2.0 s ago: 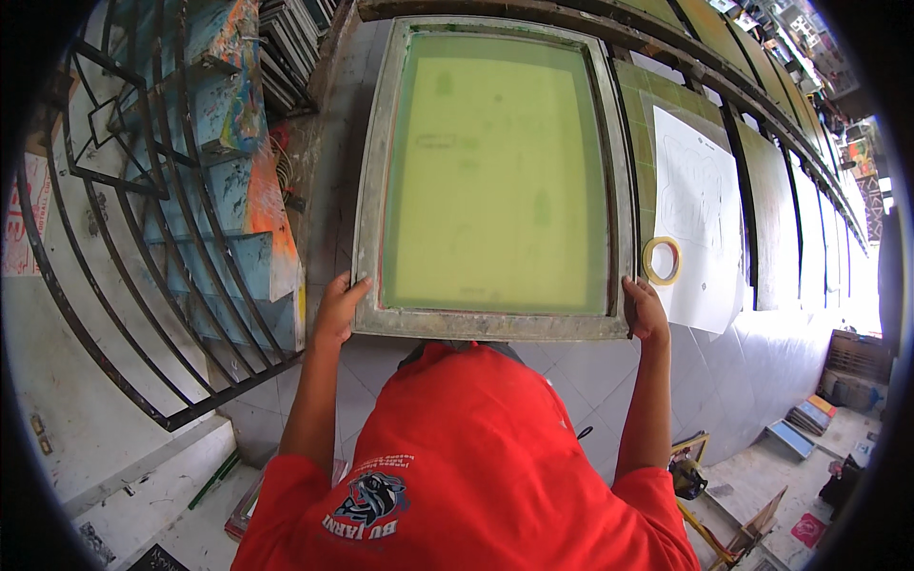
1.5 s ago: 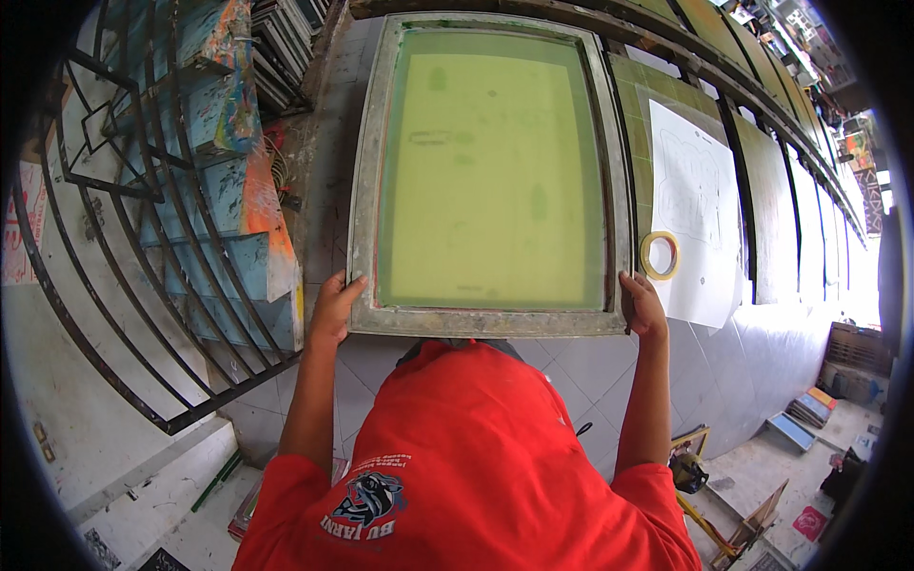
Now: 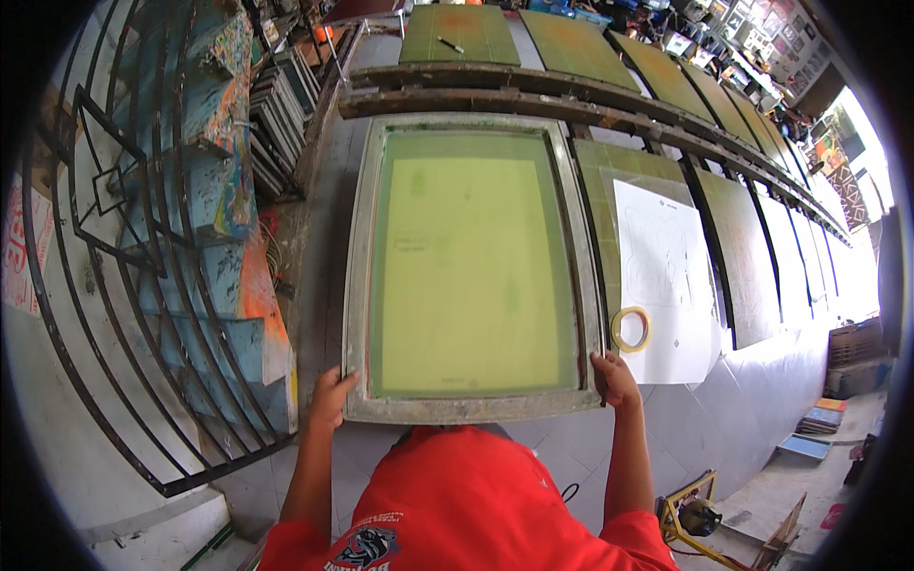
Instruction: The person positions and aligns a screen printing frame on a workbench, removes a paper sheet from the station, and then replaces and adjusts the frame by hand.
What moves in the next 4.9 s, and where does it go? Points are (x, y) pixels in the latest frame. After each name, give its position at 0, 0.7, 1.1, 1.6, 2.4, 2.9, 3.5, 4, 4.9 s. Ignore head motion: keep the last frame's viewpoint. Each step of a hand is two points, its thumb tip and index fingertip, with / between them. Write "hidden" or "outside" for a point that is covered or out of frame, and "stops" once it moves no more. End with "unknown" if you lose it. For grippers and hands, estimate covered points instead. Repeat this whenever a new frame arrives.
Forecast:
left hand: (356, 373)/(360, 368) (356, 375)/(360, 370) (356, 374)/(359, 368) (356, 373)/(360, 366) (354, 373)/(357, 367) (355, 372)/(359, 363) (354, 371)/(358, 363) (323, 374)/(346, 369) (334, 422)/(368, 396)
right hand: (594, 353)/(587, 357) (591, 358)/(583, 358) (591, 359)/(583, 357) (591, 355)/(583, 358) (594, 356)/(588, 358) (597, 354)/(589, 357) (596, 353)/(587, 353) (619, 359)/(598, 354) (593, 413)/(565, 391)

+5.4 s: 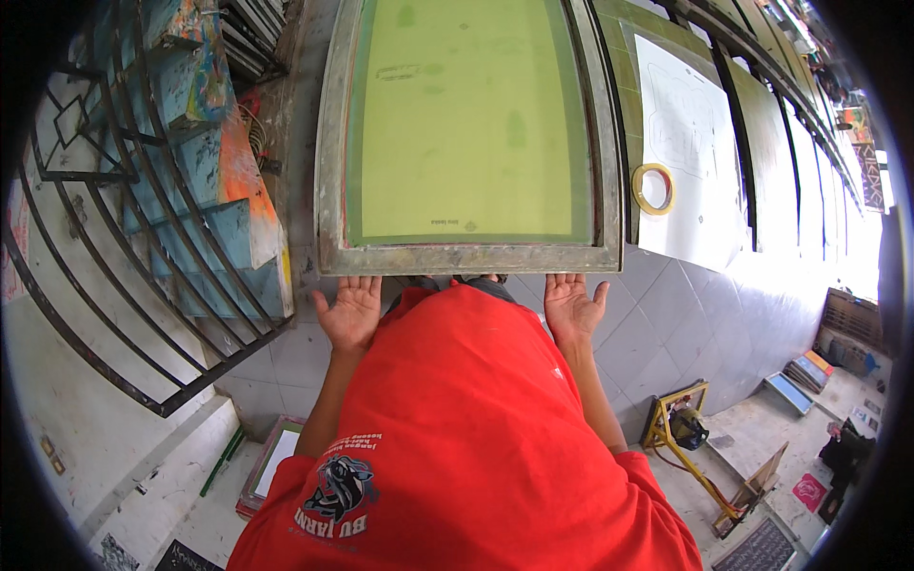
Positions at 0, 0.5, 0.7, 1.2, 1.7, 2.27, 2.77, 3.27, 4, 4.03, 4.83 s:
left hand: (310, 288)/(347, 253) (279, 272)/(298, 261) (285, 225)/(282, 215) (342, 202)/(315, 167) (342, 205)/(314, 169) (365, 217)/(348, 182) (384, 217)/(351, 184) (374, 211)/(347, 180) (384, 223)/(352, 187) (384, 222)/(352, 186) unknown
right hand: (610, 280)/(576, 251) (634, 281)/(607, 269) (638, 256)/(643, 243) (555, 227)/(580, 197) (564, 230)/(596, 203) (560, 238)/(591, 205) (550, 240)/(577, 207) (554, 226)/(584, 199) (572, 243)/(602, 212) (571, 243)/(601, 212) (352, 63)/(382, 35)

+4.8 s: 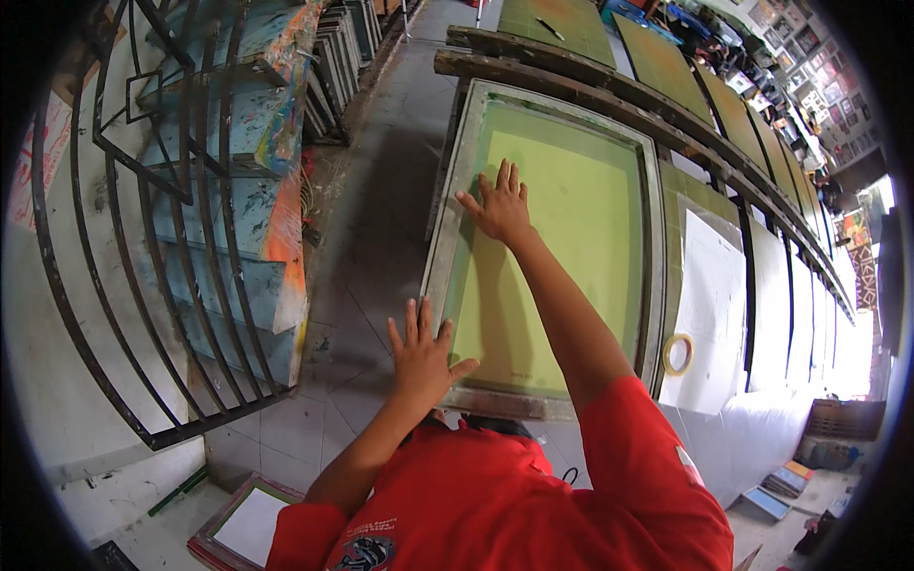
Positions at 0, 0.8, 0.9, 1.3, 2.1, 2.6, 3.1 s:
right hand: (459, 195)/(486, 171) (463, 177)/(488, 159) (467, 198)/(488, 171) (614, 222)/(633, 205) (625, 208)/(640, 201) (633, 394)/(636, 390) (657, 394)/(656, 384)

